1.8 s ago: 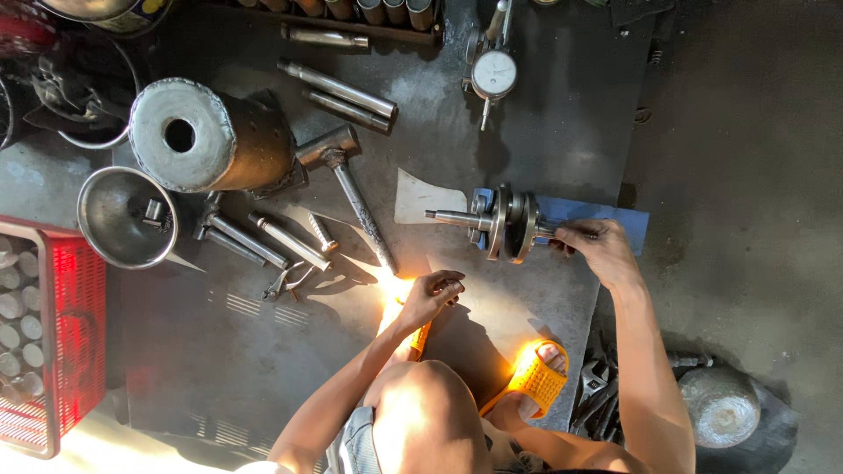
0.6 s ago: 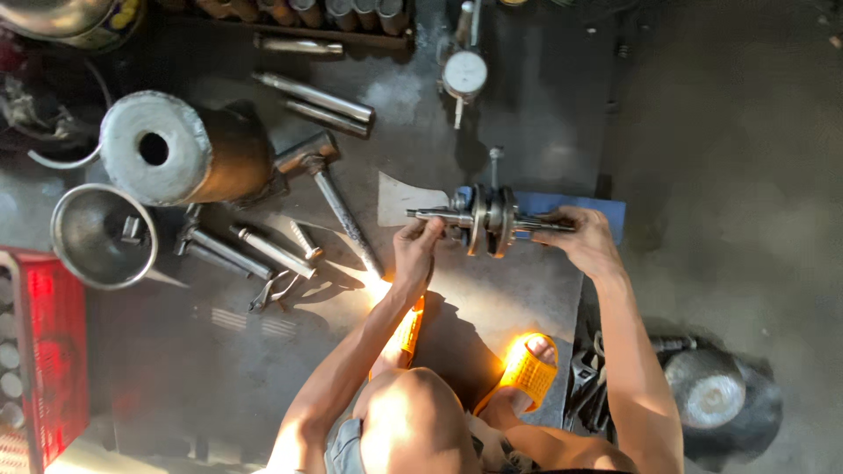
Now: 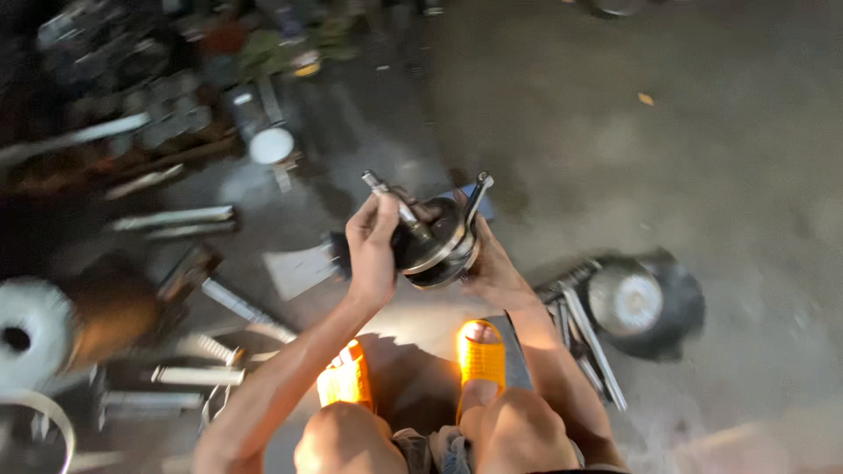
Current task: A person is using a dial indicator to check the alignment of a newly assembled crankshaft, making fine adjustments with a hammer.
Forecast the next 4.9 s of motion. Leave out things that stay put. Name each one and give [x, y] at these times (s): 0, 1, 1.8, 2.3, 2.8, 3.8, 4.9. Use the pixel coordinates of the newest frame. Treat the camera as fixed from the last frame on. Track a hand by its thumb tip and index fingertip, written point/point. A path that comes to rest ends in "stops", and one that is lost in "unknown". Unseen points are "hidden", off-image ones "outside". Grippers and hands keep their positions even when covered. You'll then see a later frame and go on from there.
steel crankshaft with connecting rod: [436, 241] [689, 270] [375, 249] [349, 252] [354, 249] stops
left hand: [398, 199]/[408, 211] [445, 252]/[447, 242] [328, 279]/[321, 277] [322, 277]/[317, 274] [323, 273]/[317, 268] [346, 282]/[331, 262] [341, 282]/[329, 265]
right hand: [446, 278]/[473, 212] [663, 274]/[689, 273] [418, 259]/[425, 242] [376, 248]/[381, 239] [385, 236]/[397, 245] [401, 227]/[404, 237] [397, 248]/[397, 235]

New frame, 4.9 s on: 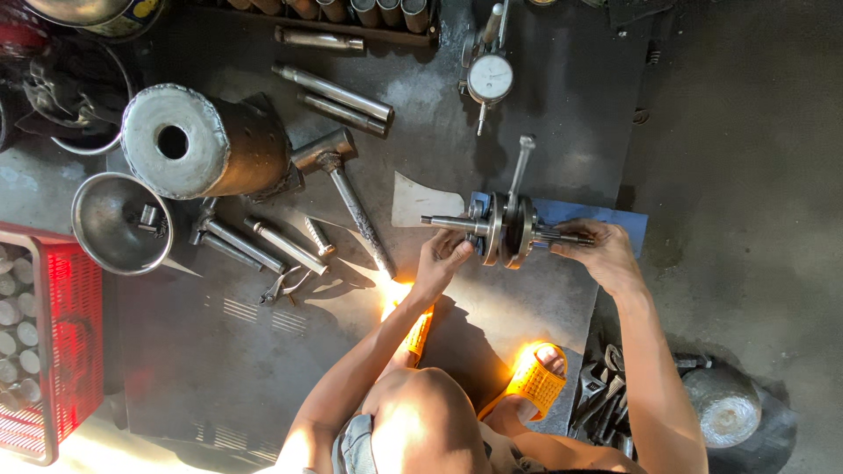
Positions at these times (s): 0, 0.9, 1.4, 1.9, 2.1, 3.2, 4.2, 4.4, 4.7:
steel crankshaft with connecting rod: [508, 230] [620, 306] outside [817, 456] [833, 456] [506, 227] stops
left hand: [475, 252]/[470, 227] [680, 274]/[670, 294] [616, 254]/[630, 229] [586, 269]/[598, 254] [616, 285]/[616, 284] [457, 236]/[455, 232] [447, 240]/[447, 222] [448, 247]/[454, 236] [459, 259]/[463, 249]
right hand: [550, 253]/[557, 239] [694, 306]/[637, 270] outside [782, 442]/[815, 450] [790, 451]/outside [544, 245]/[550, 233] [565, 228]/[554, 240] [555, 228]/[549, 250] [547, 245]/[551, 236]

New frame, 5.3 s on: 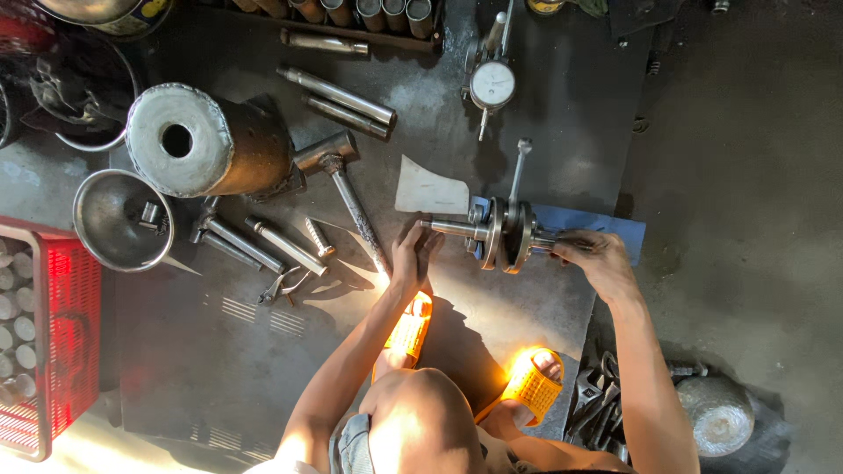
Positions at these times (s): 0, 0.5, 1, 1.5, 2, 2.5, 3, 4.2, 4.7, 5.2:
steel crankshaft with connecting rod: [507, 236] [508, 236] [508, 236] [507, 236] [524, 264] [669, 320] outside [581, 271] [508, 241] [504, 238]
left hand: [426, 229]/[424, 222] [444, 265]/[449, 263] [450, 270]/[455, 269] [450, 263]/[453, 261] [468, 262]/[469, 252] [702, 302]/[702, 257] [575, 291]/[585, 279] [515, 281]/[507, 260] [460, 245]/[454, 238] [462, 241]/[456, 234]
right hand: [553, 249]/[554, 249] [563, 240]/[558, 228] [553, 256]/[556, 242] [573, 239]/[559, 230] [581, 282]/[578, 285] [677, 341]/[682, 305] outside [624, 312]/[632, 296] [542, 260]/[547, 252] [541, 254]/[546, 247]

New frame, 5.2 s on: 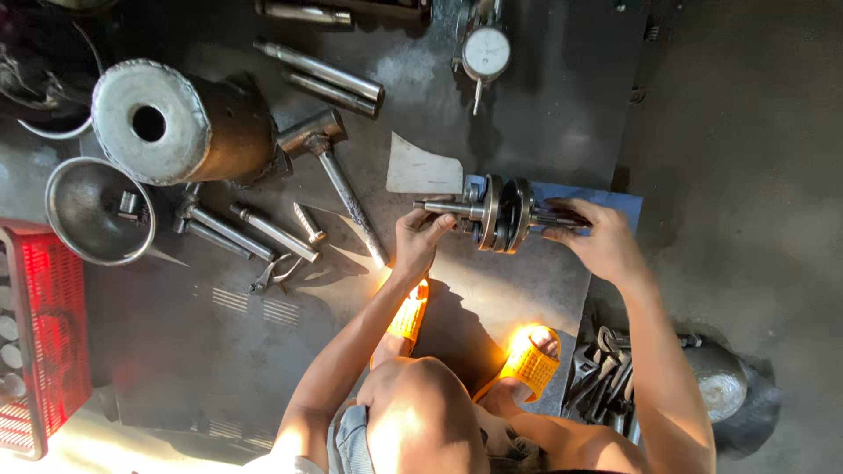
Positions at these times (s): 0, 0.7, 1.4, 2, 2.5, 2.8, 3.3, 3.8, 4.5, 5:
steel crankshaft with connecting rod: [504, 215] [504, 213] [503, 216] [504, 215] [505, 220] [530, 284] [540, 239] [511, 220] [504, 215] [504, 213]
left hand: [461, 219]/[455, 211] [473, 263]/[472, 249] [453, 228]/[451, 219] [458, 210]/[454, 209] [372, 218]/[376, 199] [435, 143]/[480, 148] [474, 208]/[493, 183] [451, 228]/[452, 224] [451, 233]/[458, 227] [465, 264]/[470, 265]
right hand: [542, 230]/[548, 222] [544, 234]/[550, 221] [565, 199]/[548, 197] [499, 193]/[501, 194] [507, 252]/[508, 236] [558, 305]/[558, 285] [567, 296]/[574, 280] [544, 239]/[549, 227] [565, 218]/[554, 237] [551, 236]/[554, 220]

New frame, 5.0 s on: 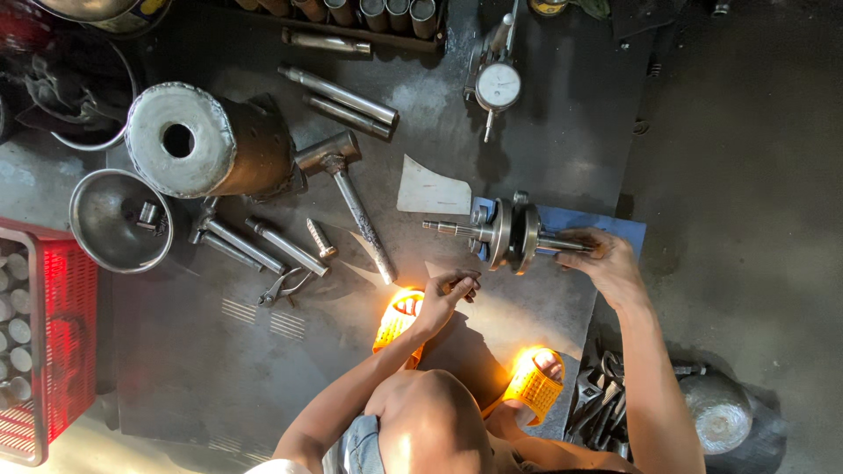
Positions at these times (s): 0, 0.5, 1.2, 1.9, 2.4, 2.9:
steel crankshaft with connecting rod: [514, 236] [513, 237] [545, 267] [681, 316] outside [828, 467]
left hand: [474, 283]/[478, 284] [467, 281]/[472, 278] [486, 219]/[500, 207] [709, 269]/[694, 274] [694, 335]/[697, 319] [704, 362]/[700, 363]
right hand: [559, 259]/[562, 243] [565, 251]/[561, 256] [603, 314]/[596, 320] [629, 365]/[714, 294] outside [787, 457]/outside

